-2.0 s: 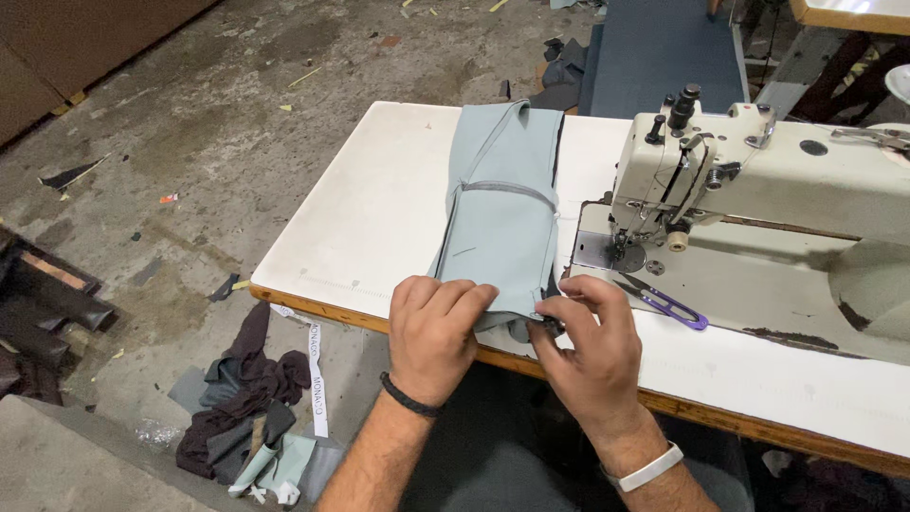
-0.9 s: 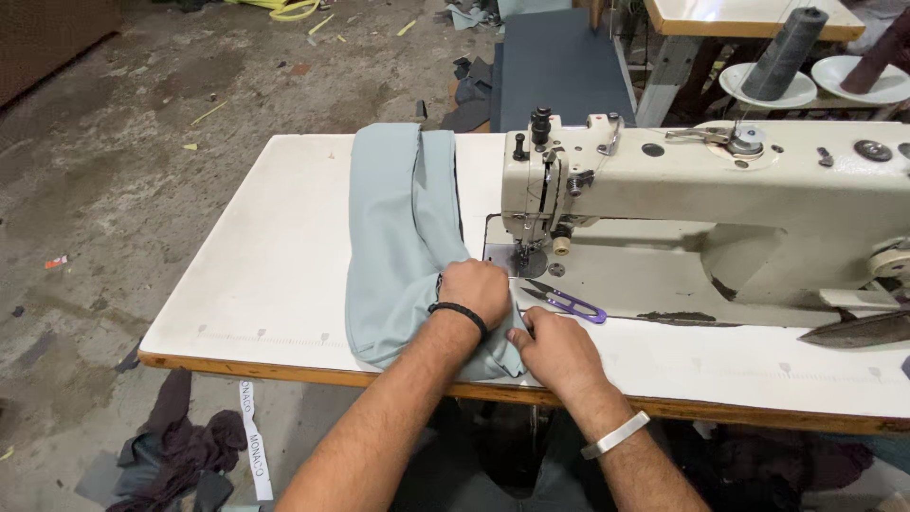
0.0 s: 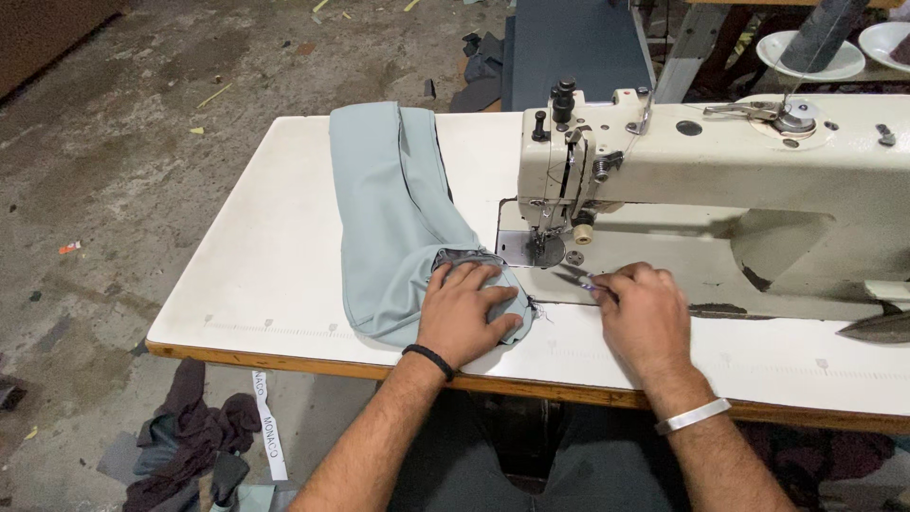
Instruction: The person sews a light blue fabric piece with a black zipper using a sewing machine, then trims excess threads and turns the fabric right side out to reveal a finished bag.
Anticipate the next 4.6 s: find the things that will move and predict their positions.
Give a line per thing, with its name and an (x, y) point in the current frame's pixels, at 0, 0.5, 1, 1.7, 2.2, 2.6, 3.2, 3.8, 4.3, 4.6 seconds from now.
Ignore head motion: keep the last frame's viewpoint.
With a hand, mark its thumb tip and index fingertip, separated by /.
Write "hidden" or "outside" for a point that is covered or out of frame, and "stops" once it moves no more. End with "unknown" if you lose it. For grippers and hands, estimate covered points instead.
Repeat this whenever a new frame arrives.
light blue fabric piece with black zipper: (404, 220) (417, 202) (428, 191) (431, 193) (428, 191) (425, 189) (426, 200) (404, 218) (376, 223) (375, 227)
purple-handled thread snips: (594, 286) (645, 276) (645, 276) (645, 276) (645, 276) (645, 276) (645, 276) (583, 296) (502, 318) (490, 313)
left hand: (515, 323)/(512, 297) (531, 292)/(525, 258) (535, 275)/(531, 243) (532, 290)/(526, 282) (532, 280)/(528, 272) (535, 273)/(530, 266) (527, 284)/(526, 280) (461, 302)/(471, 300) (403, 329)/(422, 324) (404, 332)/(424, 325)
right hand: (593, 298)/(600, 290) (548, 305)/(541, 280) (550, 298)/(548, 266) (780, 297)/(821, 277) (858, 338)/(887, 322) (844, 346)/(857, 334) (755, 325)/(778, 293) (572, 304)/(568, 290) (500, 302)/(489, 326) (493, 303)/(480, 325)

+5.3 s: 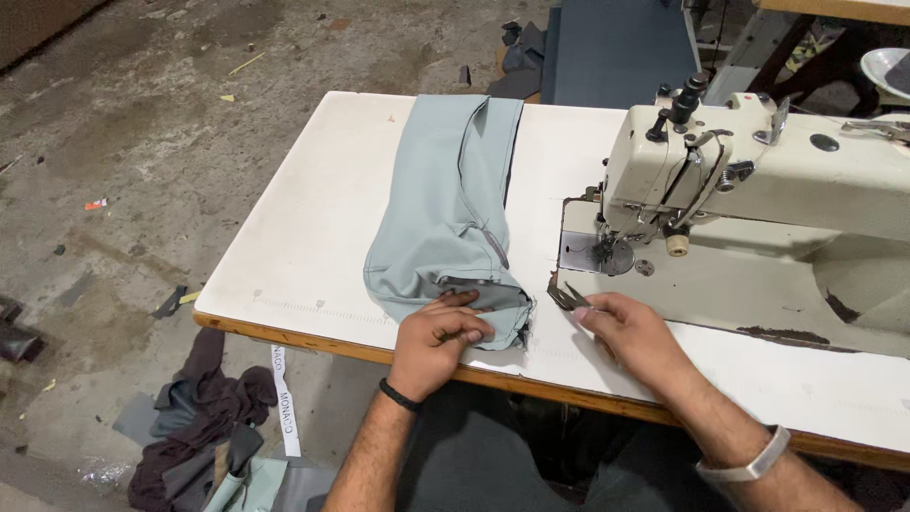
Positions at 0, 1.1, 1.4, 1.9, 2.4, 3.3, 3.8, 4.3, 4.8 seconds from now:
light blue fabric piece with black zipper: (446, 220) (396, 230) (392, 233) (404, 250) (467, 227) (479, 236) (487, 226) (459, 293) (451, 294)
purple-handled thread snips: (580, 307) (631, 297) (630, 296) (634, 303) (639, 311) stops
left hand: (475, 329)/(486, 327) (307, 378)/(324, 355) (309, 383)/(326, 359) (331, 397)/(354, 377) (413, 447)/(385, 307) (434, 279)/(420, 238) (432, 345)/(447, 302) (431, 321)/(427, 269) (430, 382)/(441, 291)
right hand: (583, 311)/(583, 310) (627, 310)/(638, 297) (628, 308)/(638, 298) (586, 326)/(590, 293) (486, 311)/(483, 312) (494, 299)/(497, 298) (526, 313)/(529, 261) (495, 360)/(518, 313) (535, 355)/(514, 321)

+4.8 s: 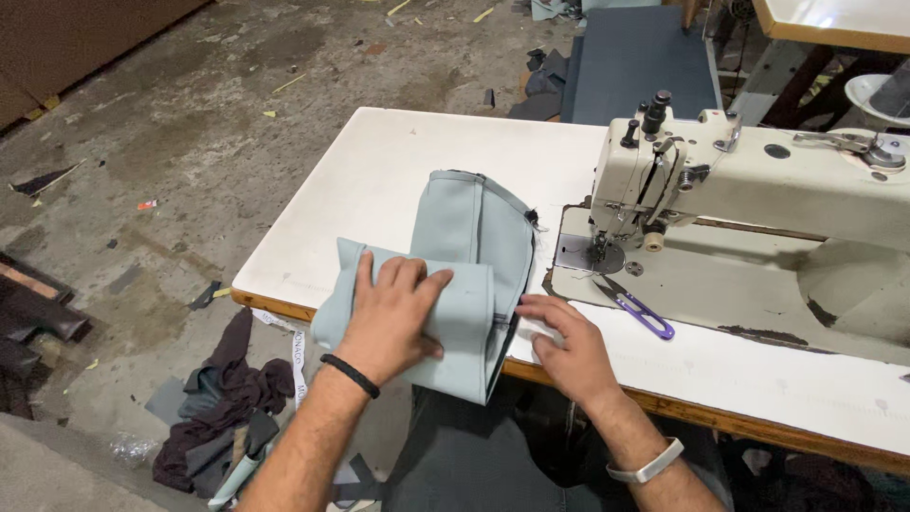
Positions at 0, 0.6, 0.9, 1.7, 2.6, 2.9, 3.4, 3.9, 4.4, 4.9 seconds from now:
light blue fabric piece with black zipper: (458, 277) (366, 269) (417, 272) (488, 297) (464, 285) (485, 279) (509, 290) (541, 317) (525, 298) (474, 278)
left hand: (436, 356)/(449, 274) (271, 253)/(277, 247) (370, 278)/(363, 259) (439, 344)/(441, 336) (377, 236)/(364, 230) (396, 200)/(381, 179) (474, 299)/(459, 281) (516, 314)/(504, 308) (474, 392)/(496, 355) (432, 263)/(416, 260)
right hand: (533, 339)/(515, 308) (429, 328)/(436, 304) (444, 379)/(438, 349) (491, 316)/(488, 309) (474, 351)/(496, 320) (507, 320)/(510, 309) (500, 317)/(522, 306) (512, 262)/(519, 285) (527, 204)/(520, 221) (487, 346)/(496, 368)

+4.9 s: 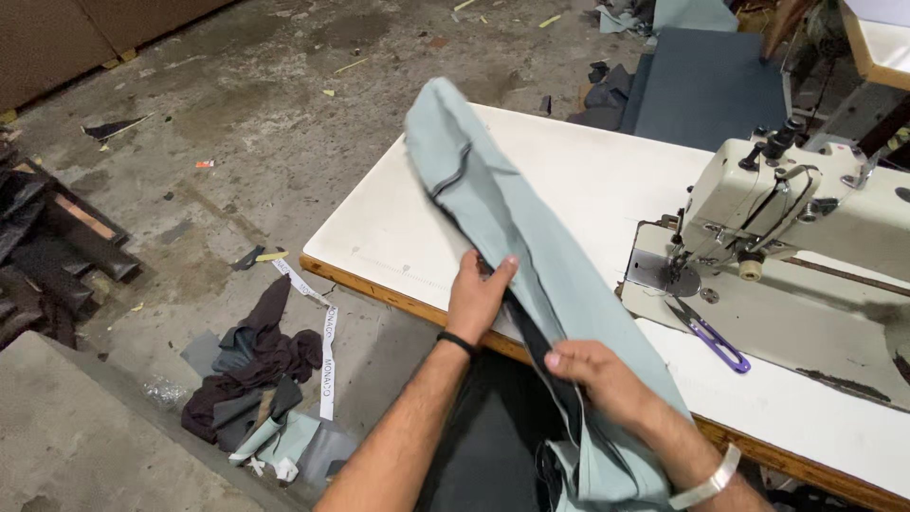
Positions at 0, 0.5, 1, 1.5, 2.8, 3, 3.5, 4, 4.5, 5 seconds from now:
light blue fabric piece with black zipper: (547, 284) (534, 301) (517, 280) (517, 286) (500, 304) (509, 307) (501, 314) (517, 297) (526, 299) (506, 310)
left hand: (507, 263)/(485, 257) (451, 223)/(431, 216) (498, 232)/(501, 244) (507, 243)/(511, 247) (479, 191)/(462, 167) (497, 281)/(478, 263) (467, 277)/(469, 284) (421, 262)/(416, 229) (457, 292)/(478, 277) (480, 297)/(467, 286)
right hand: (554, 356)/(560, 380) (604, 409)/(612, 407) (503, 261)/(521, 241) (533, 249)/(524, 264) (490, 299)/(497, 303) (504, 291)/(507, 306) (493, 280)/(505, 310) (526, 252)/(536, 276) (548, 233)/(556, 268) (492, 292)/(511, 322)

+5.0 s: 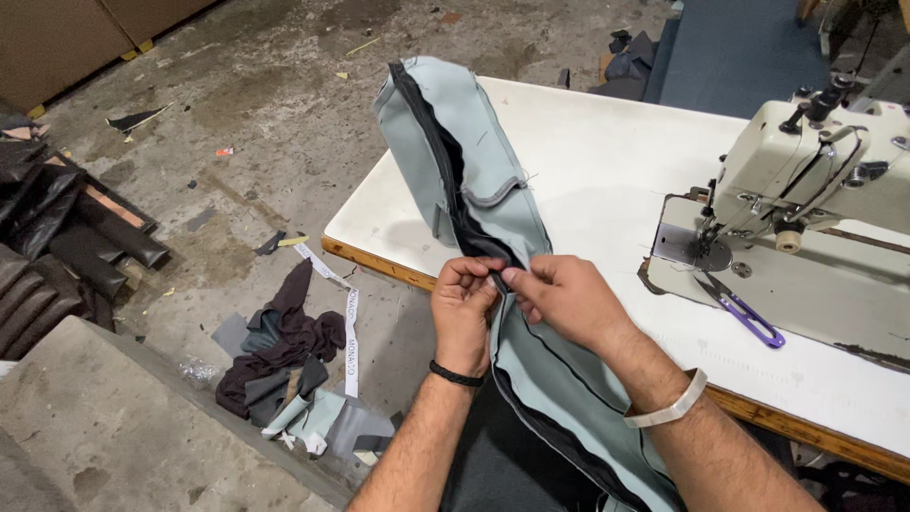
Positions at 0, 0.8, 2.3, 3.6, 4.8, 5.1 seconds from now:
light blue fabric piece with black zipper: (523, 292) (531, 288) (529, 299) (543, 305) stops
purple-handled thread snips: (742, 311) (742, 311) (742, 311) (742, 311) (602, 377) (558, 369)
left hand: (496, 279)/(483, 268) (487, 274)/(470, 261) (508, 323)/(500, 346) (519, 317)/(506, 337) (502, 325)/(507, 331) (501, 327)/(505, 332)
right hand: (509, 273)/(529, 304) (502, 326)/(529, 324) (530, 318)/(530, 319) (534, 320)/(533, 309) (609, 360)/(571, 377) (557, 349)/(531, 377)

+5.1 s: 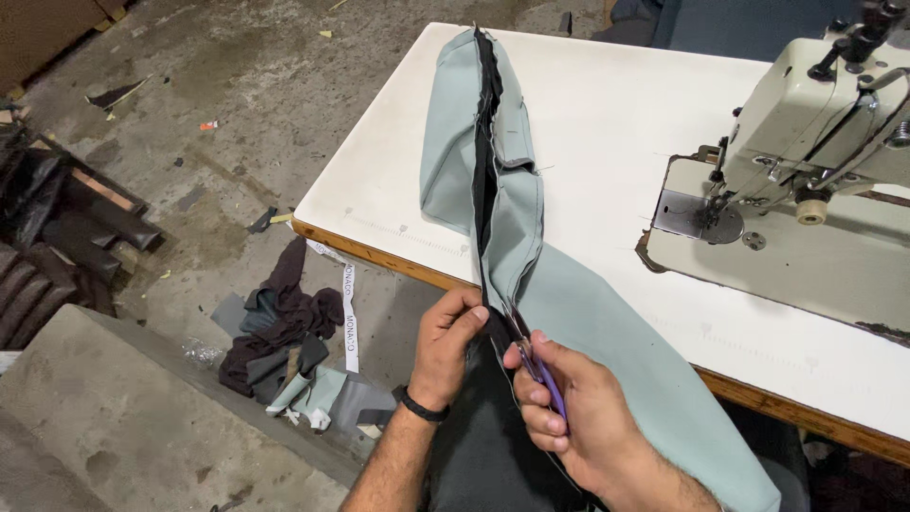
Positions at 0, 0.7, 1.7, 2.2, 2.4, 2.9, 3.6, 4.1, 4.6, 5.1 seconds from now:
left hand: (482, 309)/(487, 314) (492, 311)/(494, 316) stops
right hand: (540, 334)/(513, 366) (539, 338)/(518, 369) (560, 340)/(536, 371) (559, 339)/(535, 369) (556, 339)/(533, 368) (554, 334)/(532, 364) (551, 335)/(530, 365) (545, 333)/(527, 365) (541, 332)/(531, 364) (544, 337)/(533, 371)

